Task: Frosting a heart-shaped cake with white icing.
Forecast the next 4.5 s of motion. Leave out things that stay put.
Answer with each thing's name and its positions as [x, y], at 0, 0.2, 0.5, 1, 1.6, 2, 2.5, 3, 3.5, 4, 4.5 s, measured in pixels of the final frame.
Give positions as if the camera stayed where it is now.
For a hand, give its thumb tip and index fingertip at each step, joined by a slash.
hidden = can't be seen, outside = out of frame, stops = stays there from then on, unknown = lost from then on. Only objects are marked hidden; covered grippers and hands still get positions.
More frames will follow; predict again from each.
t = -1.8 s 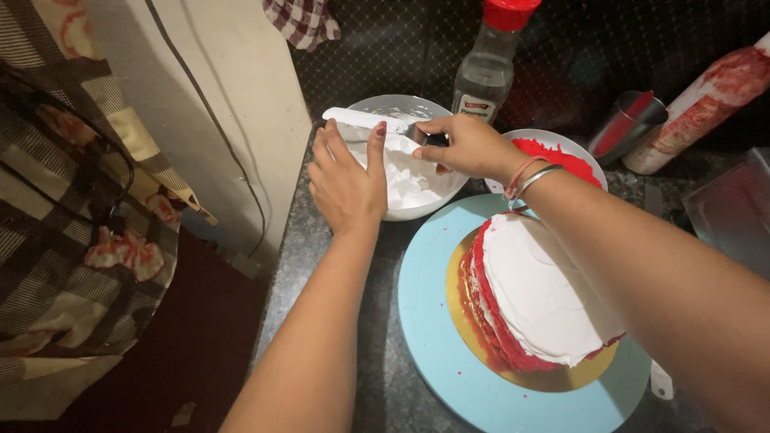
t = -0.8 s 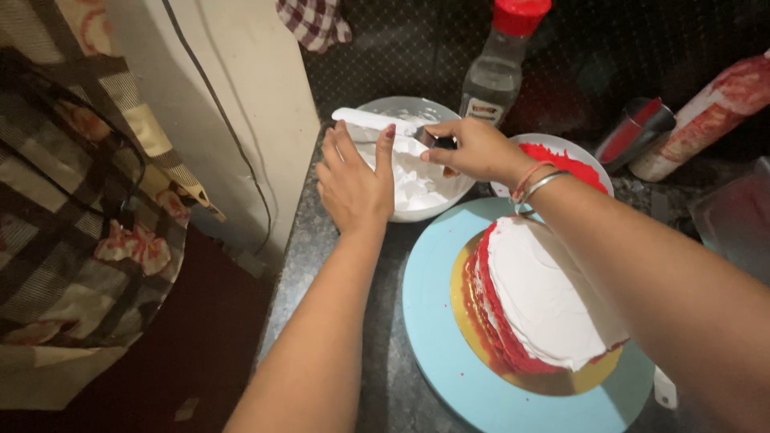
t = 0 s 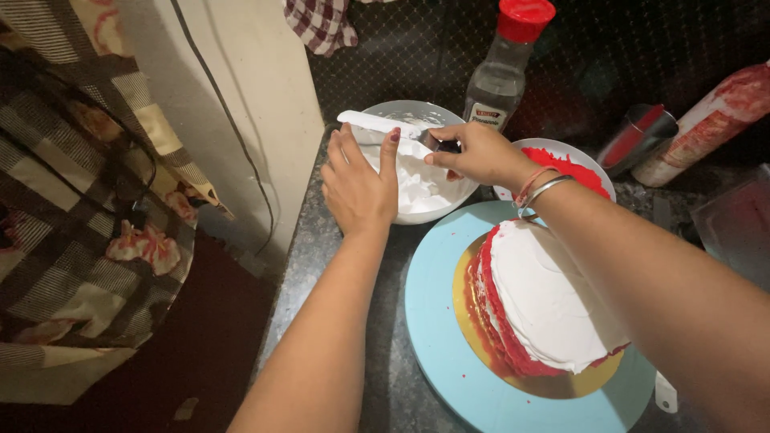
icing spatula with black handle: [421, 136] [422, 137] [422, 137] [422, 137] [422, 136] [423, 136] [422, 137] [422, 136] [457, 132] [471, 169] [543, 171]
bowl of white icing: [410, 162] [410, 162] [410, 162] [410, 162] [410, 162] [410, 162] [410, 162] [410, 162] [409, 173] [405, 171] [395, 177]
left hand: [395, 137]/[343, 126] [395, 138]/[342, 126] [395, 138]/[343, 127] [396, 137]/[342, 127] [396, 137]/[343, 127] [396, 137]/[343, 127] [397, 136]/[344, 126] [397, 136]/[343, 126] [355, 137]/[323, 133] [333, 168]/[326, 149] [322, 172]/[317, 157]
right hand: [426, 163]/[430, 137] [428, 164]/[429, 139] [428, 163]/[429, 138] [427, 162]/[429, 141] [428, 163]/[430, 136] [428, 163]/[430, 137] [429, 162]/[430, 138] [428, 163]/[431, 138] [469, 163]/[464, 130] [521, 181]/[465, 161] [608, 173]/[545, 164]

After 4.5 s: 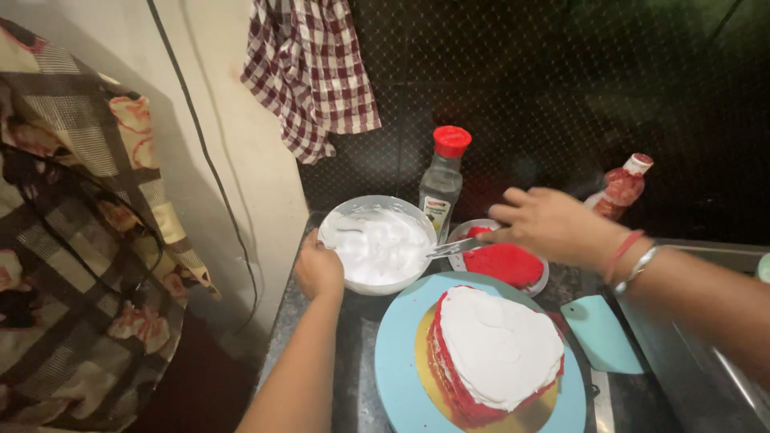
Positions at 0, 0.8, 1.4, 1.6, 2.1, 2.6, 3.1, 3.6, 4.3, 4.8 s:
icing spatula with black handle: [479, 241] [448, 232] [439, 238] [438, 240] [442, 221] [557, 296] [605, 349] [599, 407] [574, 280] [468, 273]
light blue cake turntable: [480, 367] [480, 367] [480, 367] [480, 367] [480, 367] [480, 367] [489, 373] [500, 391] [495, 377] [487, 374]
left hand: [319, 243]/[315, 231] [332, 248]/[328, 234] [331, 246]/[325, 233] [330, 245]/[325, 233] [325, 250]/[320, 247] [370, 282]/[388, 308] [374, 300]/[377, 324] [394, 329]/[398, 351] [388, 307]/[396, 333] [381, 299]/[394, 323]
right hand: [520, 241]/[480, 235] [457, 224]/[451, 228] [444, 235]/[437, 234] [443, 236]/[446, 237] [451, 222]/[447, 238] [588, 318]/[556, 293] [663, 390]/[603, 351] outside/[598, 403] [609, 295]/[549, 283] [470, 283]/[490, 281]

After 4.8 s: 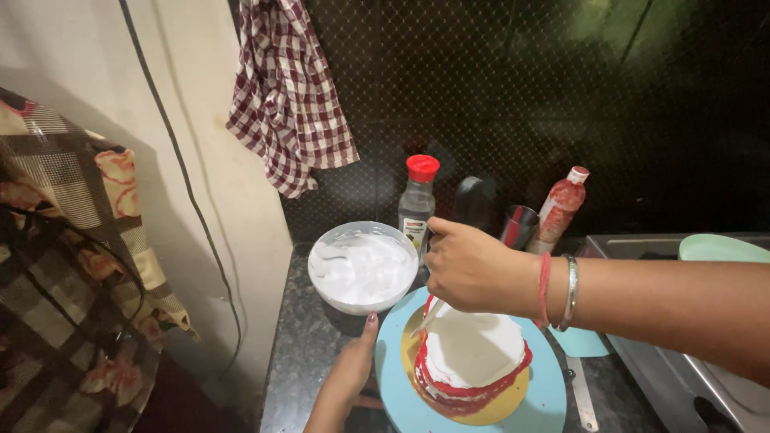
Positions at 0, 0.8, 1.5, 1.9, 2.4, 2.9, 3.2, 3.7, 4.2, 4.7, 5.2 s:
icing spatula with black handle: [445, 283] [464, 253] [487, 254] [577, 284] [571, 386] [559, 347] [554, 377] [541, 314] [396, 242] [400, 256] [465, 259]
heart-shaped red cake on gold board: [472, 356] [469, 349] [470, 349] [468, 347] [478, 354] [481, 356] [485, 359] [483, 332] stops
light blue cake turntable: [470, 369] [469, 364] [468, 365] [468, 367] [477, 377] [475, 375] [474, 375] [469, 337] stops
left hand: [372, 316]/[383, 338] [363, 308]/[376, 343] [366, 307]/[371, 324] [366, 308]/[366, 337] [382, 319]/[375, 336] [381, 320]/[380, 336] [377, 315]/[380, 331] [339, 285]/[320, 299] [332, 286]/[313, 267] [311, 275]/[312, 273] [395, 362]/[388, 352]
right hand: [448, 291]/[464, 288] [478, 256]/[491, 253] [504, 254]/[515, 250] [606, 302]/[577, 284] [626, 415]/[563, 376] [590, 383]/[544, 347] [594, 398]/[541, 370] [580, 330]/[538, 310] [412, 241]/[398, 242] [408, 248]/[404, 254] [475, 246]/[461, 263]

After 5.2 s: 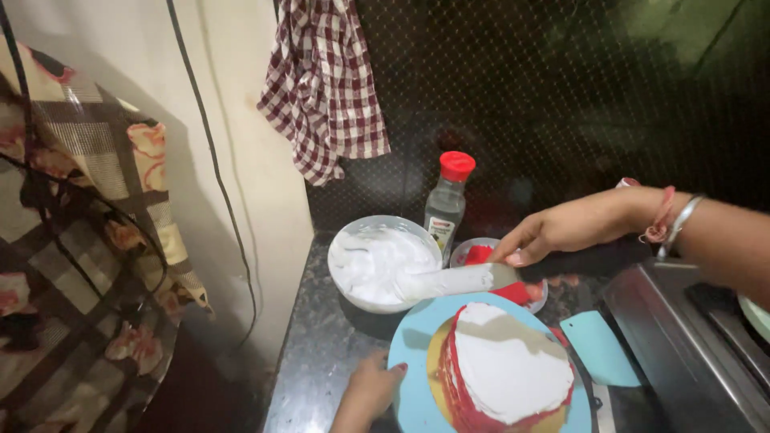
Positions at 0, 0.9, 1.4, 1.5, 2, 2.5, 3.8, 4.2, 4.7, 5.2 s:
icing spatula with black handle: [496, 275] [452, 305] [446, 305] [450, 304] [454, 309] [417, 251] [427, 268] [417, 276] [478, 294] [458, 324]
heart-shaped red cake on gold board: [505, 368] [507, 386] [499, 397] [497, 399] [492, 389] [492, 389] [492, 389] [492, 389] [492, 389] [490, 426]
light blue cake turntable: [490, 378] [488, 391] [481, 401] [480, 402] [476, 390] [476, 390] [476, 390] [476, 390] [476, 390] [475, 417]
left hand: [403, 366]/[397, 354] [405, 374]/[399, 363] [403, 375]/[396, 363] [404, 375]/[395, 363] [404, 364]/[394, 354] [349, 307]/[340, 294] [310, 290]/[312, 291] [305, 292]/[310, 294] [395, 357]/[412, 366] [398, 378]/[397, 372]
right hand: [510, 263]/[491, 279] [469, 311]/[477, 297] [473, 320]/[479, 302] [471, 316]/[485, 308] [469, 336]/[483, 325] [431, 242]/[426, 244] [435, 263]/[433, 270] [421, 268]/[412, 276] [511, 277]/[482, 291] [476, 339]/[486, 331]

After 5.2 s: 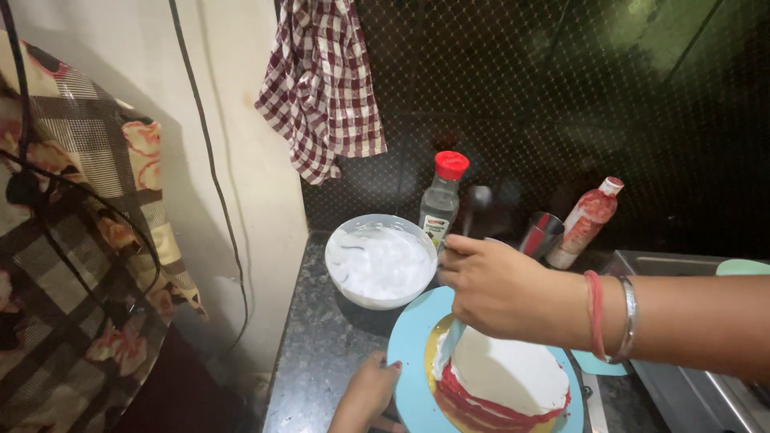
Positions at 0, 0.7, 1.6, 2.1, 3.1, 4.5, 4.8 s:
icing spatula with black handle: [461, 301] [457, 285] [456, 281] [428, 288] [418, 249] [421, 237] [407, 242]
heart-shaped red cake on gold board: [503, 375] [496, 369] [496, 373] [488, 388] [487, 355] stops
light blue cake turntable: [486, 373] [481, 371] [488, 374] [486, 385] [478, 359] stops
left hand: [399, 364]/[397, 360] [401, 369]/[395, 362] [392, 352]/[383, 340] [396, 348]/[389, 347] [319, 259]/[340, 269] [310, 274]/[333, 279] [309, 277]/[325, 282]
right hand: [479, 314]/[488, 306] [468, 295]/[484, 286] [457, 292]/[474, 289] [450, 317]/[459, 297] [422, 240]/[428, 242] [430, 232]/[425, 242] [416, 241]/[405, 239]

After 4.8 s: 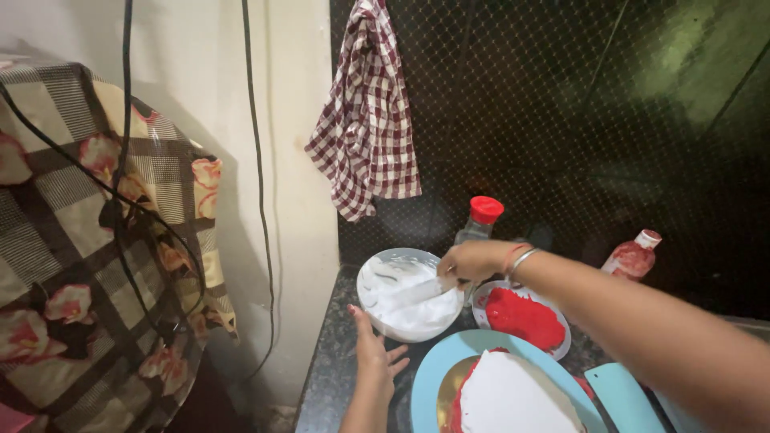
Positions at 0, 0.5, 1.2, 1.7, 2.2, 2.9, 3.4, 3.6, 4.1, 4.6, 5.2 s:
icing spatula with black handle: [445, 283] [458, 271] [506, 298] [479, 324] [470, 318] [480, 325] [481, 268] [444, 269] [434, 283] [439, 294] [504, 290]
left hand: [351, 310]/[363, 316] [349, 316]/[361, 331] [402, 323]/[421, 348] [397, 322]/[423, 342] [397, 322]/[422, 340] [392, 319]/[417, 336] [360, 307]/[376, 306] [348, 295]/[360, 293] [350, 287]/[360, 287] [349, 285]/[360, 287] [365, 322]/[379, 330]
right hand: [454, 283]/[443, 280] [470, 269]/[464, 281] [521, 279]/[516, 282] [490, 334]/[496, 322] [485, 333]/[498, 319] [496, 343]/[511, 331] [495, 263]/[489, 262] [456, 269]/[453, 265] [443, 282]/[437, 278] [444, 294]/[442, 290] [513, 288]/[515, 300]

